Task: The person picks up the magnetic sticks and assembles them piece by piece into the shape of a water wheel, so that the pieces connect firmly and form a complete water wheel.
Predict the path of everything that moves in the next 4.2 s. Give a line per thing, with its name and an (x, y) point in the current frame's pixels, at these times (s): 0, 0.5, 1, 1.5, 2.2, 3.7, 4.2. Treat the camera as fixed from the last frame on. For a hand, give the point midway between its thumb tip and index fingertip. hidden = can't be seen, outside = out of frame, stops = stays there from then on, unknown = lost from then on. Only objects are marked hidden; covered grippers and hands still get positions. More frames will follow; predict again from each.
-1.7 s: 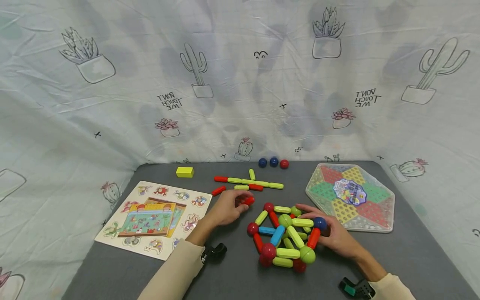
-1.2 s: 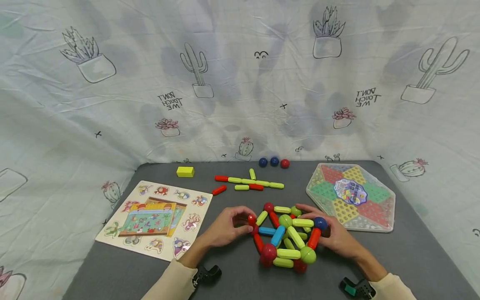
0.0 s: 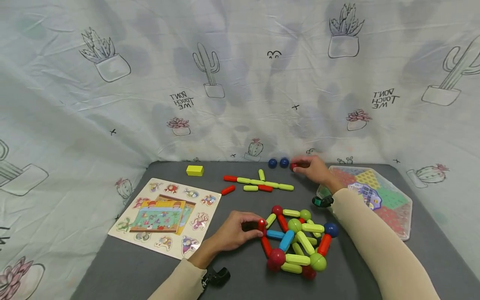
magnetic stick-and-ball wheel structure: (297, 242) (296, 239) (298, 245) (297, 244) (294, 243) (288, 237) (288, 237)
red magnetic stick: (262, 225) (261, 216) (265, 219) (263, 221) (263, 227) (269, 234) (269, 234)
red magnetic stick: (228, 190) (228, 190) (228, 190) (228, 190) (228, 190) (231, 189) (245, 189)
red magnetic ball: (294, 166) (282, 193) (269, 209) (262, 211) (261, 216) (256, 220) (256, 220)
left hand: (263, 232) (262, 223) (266, 225) (264, 226) (261, 230) (228, 187) (245, 191)
right hand: (291, 166) (283, 191) (269, 207) (295, 204) (316, 242) (314, 233) (314, 234)

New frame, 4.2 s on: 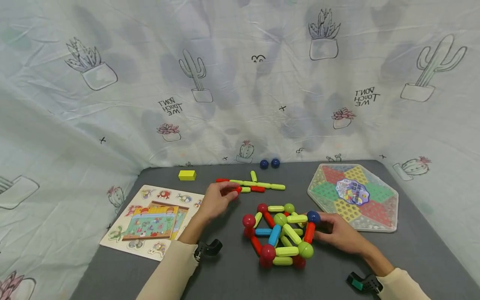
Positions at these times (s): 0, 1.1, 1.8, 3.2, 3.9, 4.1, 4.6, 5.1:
magnetic stick-and-ball wheel structure: (281, 235) (282, 236) (288, 242) (295, 242) stops
red magnetic stick: (237, 190) (267, 221) (270, 221) (278, 217) stops
red magnetic ball: (249, 221) (249, 221) (254, 217) (262, 211) stops
lime green magnetic stick: (245, 190) (245, 190) (245, 190) (243, 192) (238, 205) (247, 219) (263, 228) (264, 225)
red magnetic stick: (258, 189) (258, 189) (258, 189) (254, 190) (247, 204) stops
left hand: (237, 192) (265, 218) (254, 230) (245, 193) (239, 200) (245, 211) (264, 225) (260, 221)

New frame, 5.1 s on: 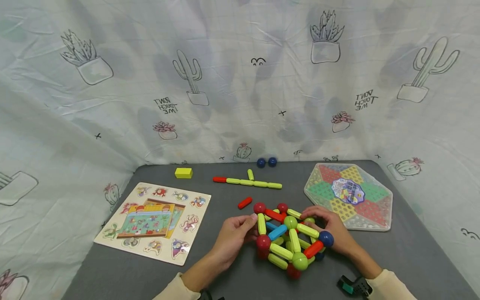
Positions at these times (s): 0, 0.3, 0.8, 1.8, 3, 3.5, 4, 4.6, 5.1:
magnetic stick-and-ball wheel structure: (292, 240) (289, 241) (279, 239) (276, 225) (274, 220) (271, 214) (271, 213) (270, 212) (274, 211)
red magnetic stick: (275, 215) (272, 217) (262, 219) (257, 221) (255, 234) (254, 228) stops
red magnetic ball: (259, 208) (256, 211) (246, 215) (240, 220) (238, 233) (237, 227) stops
lime green magnetic stick: (262, 224) (258, 227) (251, 232) (248, 236) (247, 241) (246, 235) stops
red magnetic stick: (245, 203) (245, 203) (245, 203) hidden hidden hidden hidden (225, 182) (277, 213)
left hand: (257, 220) (253, 219) (249, 228) (248, 209) (257, 217) (257, 211) (241, 200) (225, 180) (276, 216)
right hand: (301, 222) (301, 223) (307, 250) (298, 215) (283, 221) (280, 215) stops

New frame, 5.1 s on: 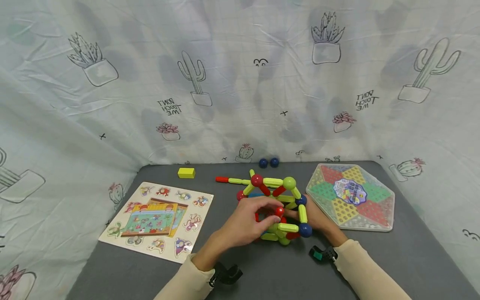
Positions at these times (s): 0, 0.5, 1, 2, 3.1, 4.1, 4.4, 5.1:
magnetic stick-and-ball wheel structure: (276, 210) (275, 208) (278, 211) (273, 211) (273, 211) (274, 211) (272, 212) (260, 216)
red magnetic stick: (241, 209) (241, 209) (241, 209) (241, 209) (241, 209) (241, 209) (241, 209) (229, 215)
red magnetic stick: (254, 225) (254, 225) (254, 225) (254, 225) (254, 225) (254, 225) (254, 225) (241, 232)
red magnetic ball: (239, 224) (239, 224) (239, 224) (239, 224) (239, 224) (239, 224) (239, 224) (226, 231)
lime green magnetic stick: (248, 232) (248, 232) (248, 232) (248, 232) (248, 232) (248, 232) (248, 232) (236, 238)
red magnetic stick: (279, 212) (285, 220) (286, 224) (286, 224) (286, 224) (286, 224) (286, 224) (273, 229)
red magnetic stick: (222, 179) (222, 179) (222, 179) (223, 180) (220, 175) (260, 220) (259, 220) (247, 225)
left hand: (278, 215) (285, 225) (270, 216) (218, 169) (219, 173) (259, 217) unknown
right hand: (281, 212) (285, 212) (282, 212) (281, 213) (282, 214) (282, 212) (281, 215) (266, 214)

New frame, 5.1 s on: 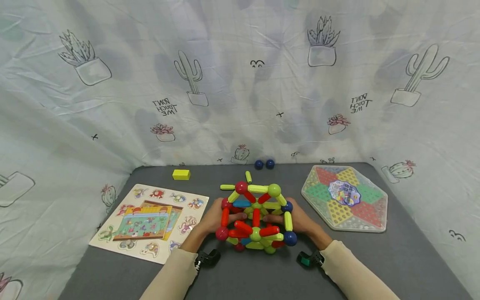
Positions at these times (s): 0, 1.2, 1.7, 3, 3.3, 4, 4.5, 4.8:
dark blue magnetic ball: (270, 164) (270, 164) (278, 161) (231, 219) stops
right hand: (262, 216) (270, 161) (278, 160) (229, 215) (270, 199) (285, 172) (263, 162) (258, 164)

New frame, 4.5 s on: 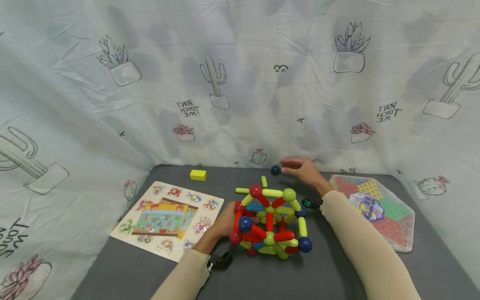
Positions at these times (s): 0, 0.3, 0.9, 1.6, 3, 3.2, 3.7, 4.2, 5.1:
magnetic stick-and-ball wheel structure: (270, 222) (270, 221) (270, 222) (271, 222) (287, 226) (287, 226) (287, 226) (287, 226) hidden
dark blue magnetic ball: (275, 170) (275, 170) (296, 174) (301, 230) (318, 239) stops
lime green magnetic stick: (243, 191) (243, 191) (243, 191) (243, 191) hidden (244, 190) (242, 188) (239, 185) (251, 226)
left hand: (255, 219) (255, 219) (256, 220) (256, 218) (251, 194) (247, 188) (244, 190) (237, 185) (253, 228)
right hand: (281, 167) (274, 169) (295, 175) (303, 230) stops

